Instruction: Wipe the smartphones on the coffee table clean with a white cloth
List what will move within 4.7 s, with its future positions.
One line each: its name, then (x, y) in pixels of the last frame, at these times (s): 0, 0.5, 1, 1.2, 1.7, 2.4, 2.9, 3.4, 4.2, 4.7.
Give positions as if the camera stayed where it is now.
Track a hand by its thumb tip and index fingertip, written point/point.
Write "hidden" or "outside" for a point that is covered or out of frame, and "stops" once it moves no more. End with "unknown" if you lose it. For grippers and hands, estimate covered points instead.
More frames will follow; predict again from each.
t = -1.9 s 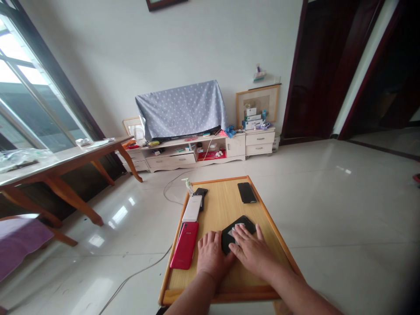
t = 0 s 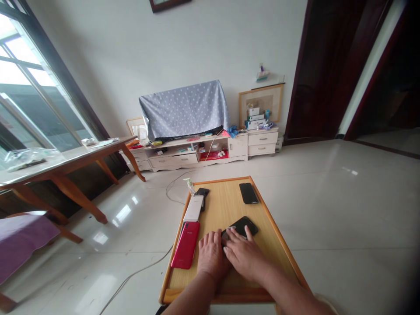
small white cloth: (226, 234) (227, 233) (227, 233) (244, 220) (241, 224) (244, 230) (240, 233) (237, 234) (244, 222) (239, 223)
right hand: (227, 246)/(221, 235) (226, 245)/(220, 234) (227, 245)/(221, 232) (237, 232)/(234, 222) (235, 237)/(234, 226) (235, 247)/(236, 236) (233, 248)/(235, 236) (230, 251)/(232, 236) (235, 234)/(238, 224) (231, 233)/(234, 224)

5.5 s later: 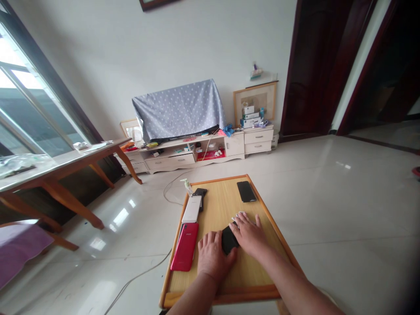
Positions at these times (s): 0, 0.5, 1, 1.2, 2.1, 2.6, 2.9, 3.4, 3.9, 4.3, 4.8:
small white cloth: (239, 217) (231, 226) (240, 220) (227, 234) (231, 230) (236, 231) (236, 234) (235, 235) (237, 228) (238, 222) (237, 222)
left hand: (234, 249)/(225, 234) (230, 247)/(218, 227) (232, 249)/(219, 228) (226, 248)/(218, 228) (227, 248)/(220, 230) (230, 248)/(220, 230) (232, 248)/(223, 233) stops
right hand: (229, 225)/(232, 219) (224, 235)/(224, 229) (230, 232)/(231, 224) (222, 249)/(220, 235) (228, 240)/(232, 246) (235, 236)/(238, 243) (235, 241)/(237, 244) (239, 237)/(237, 237) (240, 232)/(238, 224) (233, 236)/(235, 222) (232, 232)/(232, 222)

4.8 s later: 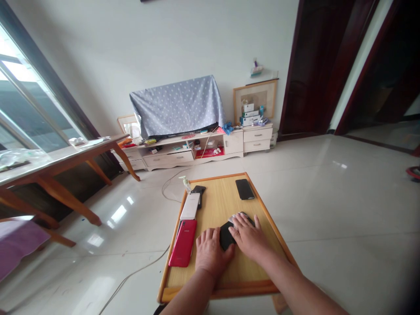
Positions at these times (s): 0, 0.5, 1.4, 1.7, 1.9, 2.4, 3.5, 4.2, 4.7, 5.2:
small white cloth: (235, 219) (236, 215) (231, 229) (234, 231) (239, 225) (232, 230) (239, 223) (228, 235) (230, 233) (226, 230)
right hand: (230, 229)/(230, 219) (233, 222)/(233, 214) (231, 239)/(228, 228) (232, 243)/(230, 231) (237, 236)/(235, 227) (230, 241)/(226, 231) (234, 233)/(233, 226) (227, 243)/(225, 233) (225, 246)/(222, 235) (224, 242)/(219, 232)

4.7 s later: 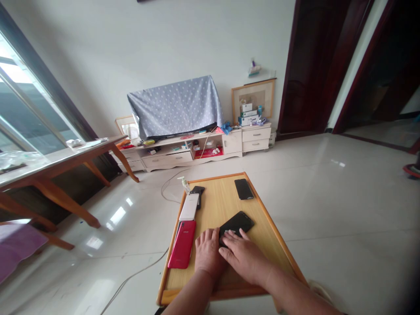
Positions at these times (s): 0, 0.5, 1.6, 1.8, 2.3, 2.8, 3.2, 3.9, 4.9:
small white cloth: (228, 234) (225, 231) (223, 228) (229, 223) (231, 227) (239, 225) (246, 222) (249, 221) (251, 224)
right hand: (223, 246)/(221, 235) (223, 243)/(218, 232) (224, 241)/(216, 229) (227, 232)/(223, 223) (229, 239)/(226, 229) (237, 236)/(236, 224) (248, 227)/(244, 219) (247, 216)/(246, 209) (250, 216)/(249, 215)

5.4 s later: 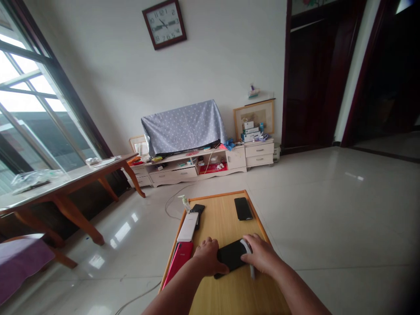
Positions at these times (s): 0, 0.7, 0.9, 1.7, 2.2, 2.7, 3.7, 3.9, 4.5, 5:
black smartphone: (232, 256) (233, 256) (230, 240) (234, 248) (234, 248) (234, 248) (233, 258) stops
small white cloth: (249, 253) (253, 249) (256, 247) (255, 258) (258, 251) (249, 249) (232, 246) (235, 241) (234, 241) (229, 240)
left hand: (228, 275)/(219, 254) (226, 257)/(223, 256) (224, 245)/(223, 247) (233, 266)/(224, 243) (236, 265)/(225, 244) (239, 254)/(233, 244) (228, 233)/(225, 242) (225, 235)/(222, 239) (229, 233)/(228, 243) (218, 228)/(223, 230)
right hand: (245, 257)/(244, 245) (251, 240)/(250, 241) (253, 230)/(252, 239) (246, 235)/(249, 243) (253, 227)/(252, 235) (251, 229)/(244, 234) (237, 246)/(237, 251) (243, 240)/(242, 247) (248, 235)/(245, 241) (240, 241)/(239, 232)

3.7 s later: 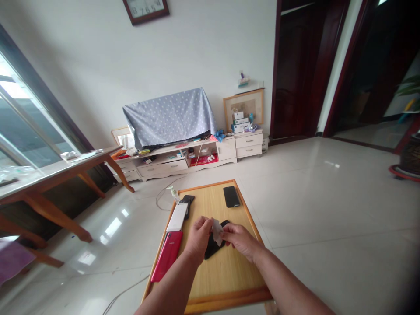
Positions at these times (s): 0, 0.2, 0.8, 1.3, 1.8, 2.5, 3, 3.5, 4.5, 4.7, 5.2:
small white cloth: (217, 231) (220, 226) (219, 226) (215, 225) (222, 231) (231, 225) (230, 230) (214, 237) (217, 224) (208, 229) (205, 233)
left hand: (213, 219)/(211, 227) (211, 221)/(208, 226) (215, 219)/(214, 228) (204, 216)/(210, 217) (216, 224)/(214, 223) (212, 239)/(207, 231) (207, 257)/(201, 239) (207, 255)/(203, 242) unknown
right hand: (222, 231)/(222, 235) (227, 224)/(227, 231) (232, 220)/(230, 226) (225, 225)/(224, 218) (227, 226)/(227, 231) (234, 222)/(233, 222) (234, 229)/(231, 229) (213, 249)/(211, 237) (216, 238)/(210, 230) (211, 240)/(205, 232) (209, 244)/(202, 234)

